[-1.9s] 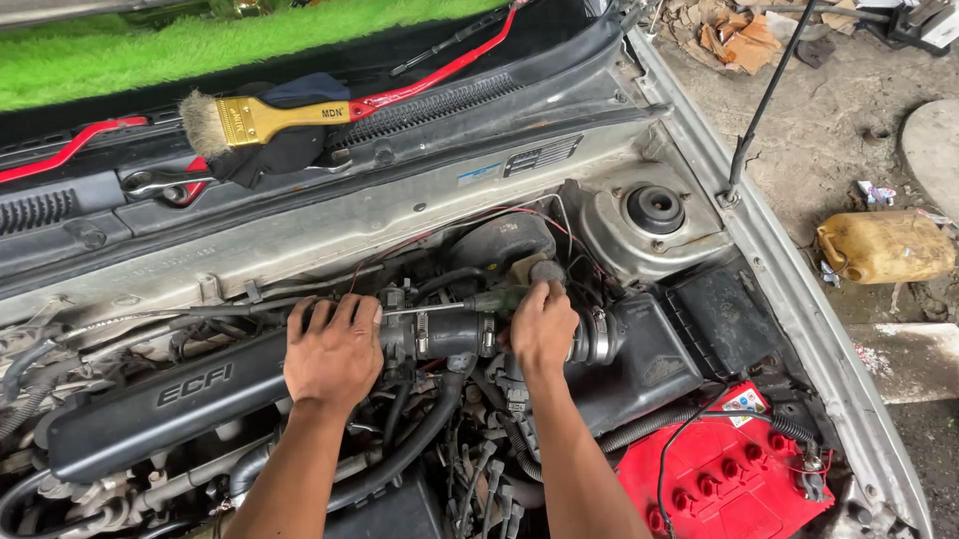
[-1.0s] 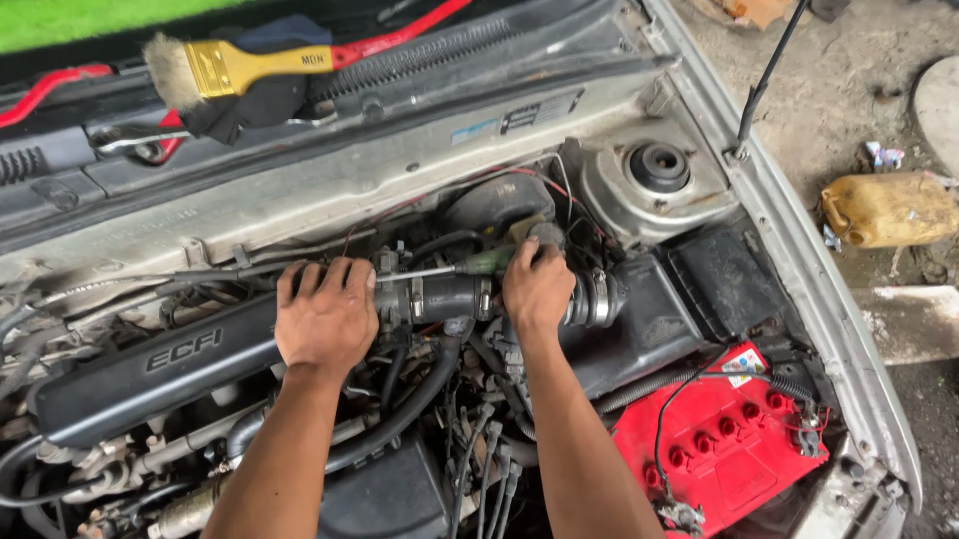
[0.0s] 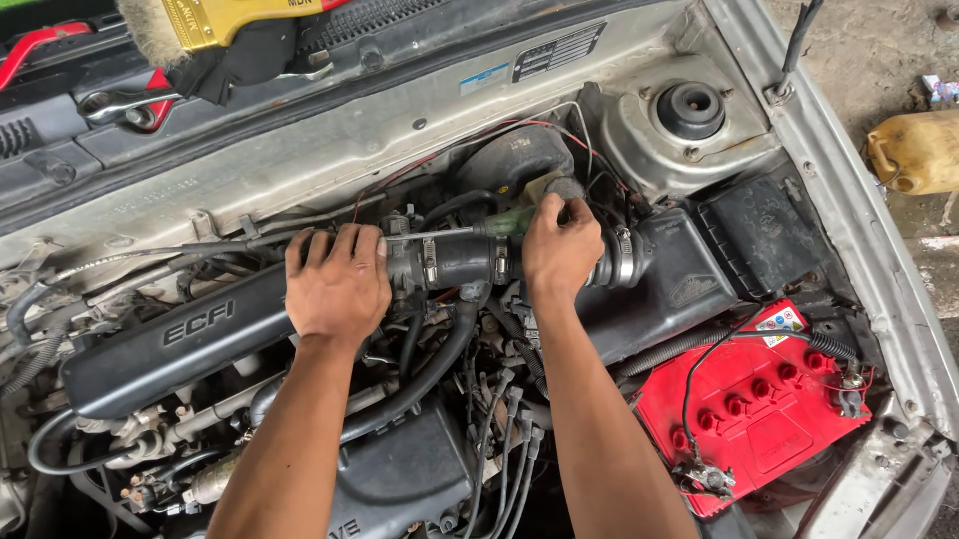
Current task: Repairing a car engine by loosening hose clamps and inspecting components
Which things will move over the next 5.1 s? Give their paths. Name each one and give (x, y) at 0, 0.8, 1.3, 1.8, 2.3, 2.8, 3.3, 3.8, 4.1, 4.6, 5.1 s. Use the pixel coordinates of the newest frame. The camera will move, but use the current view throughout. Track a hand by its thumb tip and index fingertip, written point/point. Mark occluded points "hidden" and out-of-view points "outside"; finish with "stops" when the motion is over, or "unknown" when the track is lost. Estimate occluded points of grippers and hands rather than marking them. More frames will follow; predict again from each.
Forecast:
green-handled screwdriver: (479, 228) (479, 232) (476, 231) (474, 231) (476, 231) (473, 232) (476, 234) (417, 193) (450, 61) (433, 33) (432, 35)
left hand: (379, 242)/(368, 243) (382, 242)/(372, 247) (381, 244)/(371, 246) (381, 243)/(372, 248) (382, 242)/(372, 247) (382, 242)/(370, 245) (384, 245)/(370, 250) (350, 266)/(301, 226) (361, 227)/(331, 218) (365, 225)/(335, 216) (370, 227)/(340, 220)
right hand: (555, 198)/(541, 219) (566, 202)/(544, 217) (560, 204)/(543, 213) (557, 195)/(544, 213) (545, 195)/(539, 214) (548, 190)/(547, 218) (534, 196)/(525, 229) (476, 243)/(473, 205) (520, 92)/(498, 48) (500, 15)/outside (472, 58)/outside

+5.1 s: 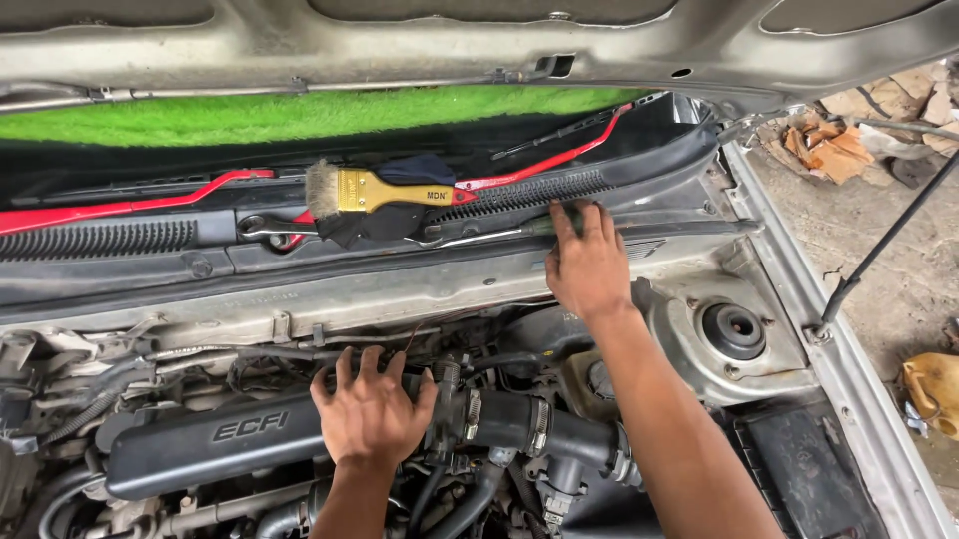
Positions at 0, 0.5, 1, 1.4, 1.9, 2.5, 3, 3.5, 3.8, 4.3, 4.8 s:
left hand: (431, 377)/(402, 357) (425, 374)/(399, 367) outside outside outside outside outside outside outside outside outside
right hand: (555, 257)/(557, 201) (523, 371)/(545, 312) outside outside outside outside outside outside outside outside outside

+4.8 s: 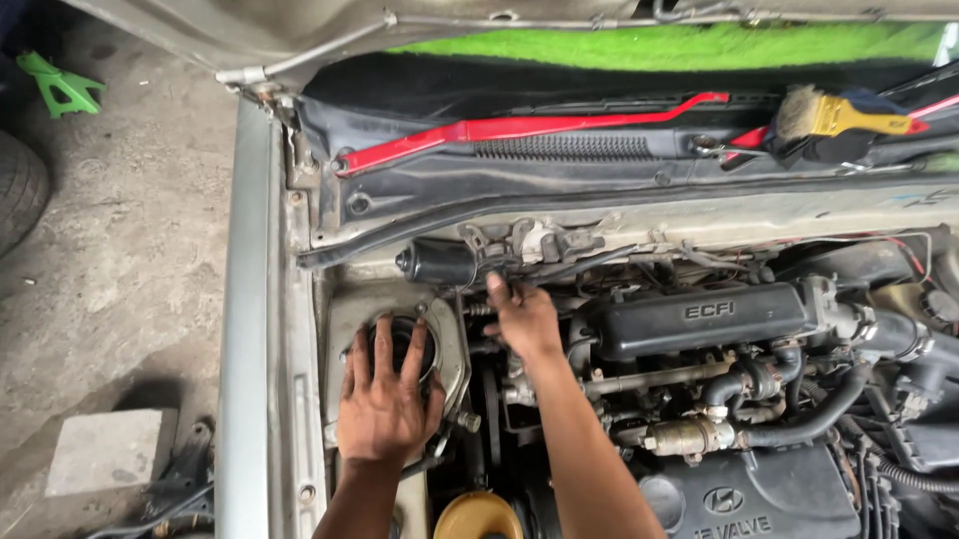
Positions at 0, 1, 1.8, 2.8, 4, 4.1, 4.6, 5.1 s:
right hand: (487, 276)/(501, 283) (495, 289)/(491, 306) (525, 298)/(529, 305) (459, 357)/(452, 382) (470, 425)/(493, 418) (480, 383)/(494, 378) (510, 362)/(505, 379) (520, 323)/(548, 308)

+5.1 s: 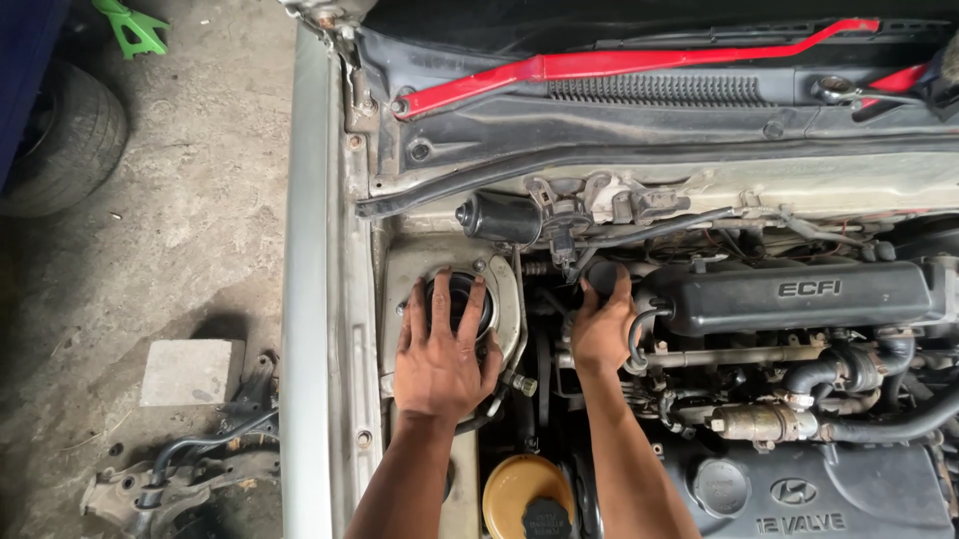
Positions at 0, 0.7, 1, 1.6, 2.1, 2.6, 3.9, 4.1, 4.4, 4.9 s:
left hand: (486, 340)/(479, 278) (486, 338)/(477, 276) (485, 337)/(476, 275) (485, 337)/(476, 274) (494, 342)/(478, 281) (480, 443)/(477, 415) outside outside outside outside
right hand: (587, 285)/(619, 271) (530, 328)/(524, 320) (527, 323)/(523, 313) (540, 304)/(510, 272) (496, 420)/(522, 366) (516, 446)/(527, 434) (476, 476)/(509, 463) outside outside outside

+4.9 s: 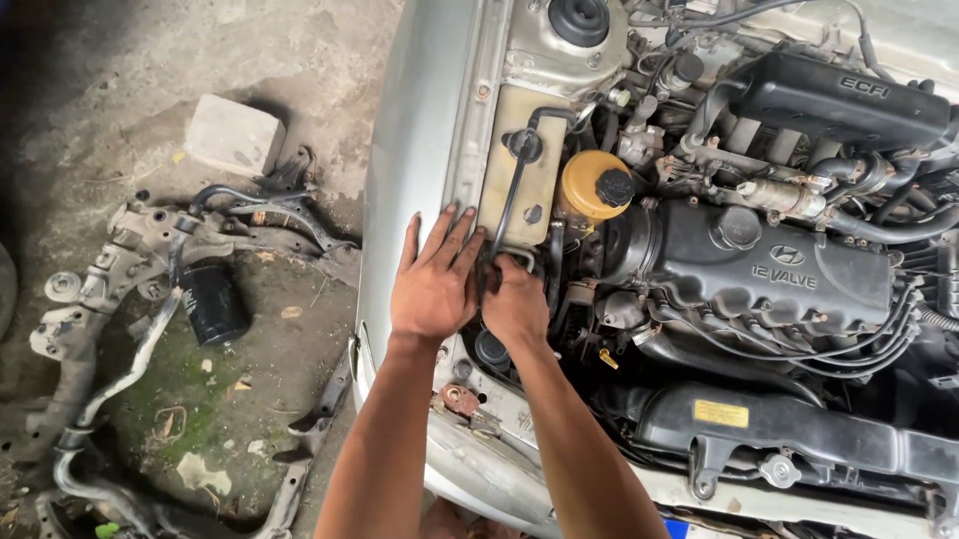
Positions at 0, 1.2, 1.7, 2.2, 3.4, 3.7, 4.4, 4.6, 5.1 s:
left hand: (471, 268)/(487, 229) (478, 272)/(494, 232) (478, 277)/(493, 233) (479, 270)/(493, 233) (479, 271)/(496, 234) (514, 267)/(514, 233) (569, 270)/(555, 286) (577, 288)/(555, 274) (708, 390)/(694, 377)
right hand: (483, 274)/(490, 268) (542, 263)/(558, 265) (524, 266)/(570, 251) (498, 292)/(509, 290) (639, 326)/(654, 327) (678, 352)/(677, 342) (701, 336)/(702, 347) (702, 349)/(704, 348) (708, 367)/(711, 349)

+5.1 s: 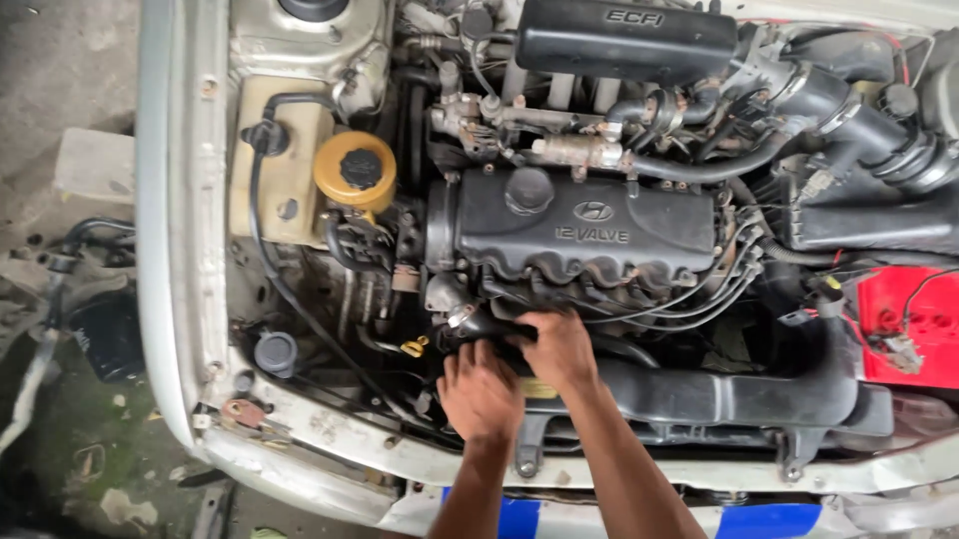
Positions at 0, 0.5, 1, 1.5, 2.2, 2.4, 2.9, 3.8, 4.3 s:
left hand: (497, 363)/(486, 351) (495, 352)/(492, 354) (503, 361)/(500, 355) (548, 369)/(547, 365) (553, 363)/(549, 359) (550, 329)/(524, 310) (525, 290)/(499, 285) (496, 285)/(486, 295) (562, 304)/(565, 295)
right hand: (510, 338)/(513, 319) (497, 330)/(486, 319) (592, 344)/(598, 336) (622, 322)/(637, 355) (626, 328)/(647, 358) (624, 327)/(649, 359) (622, 336)/(650, 365) stops

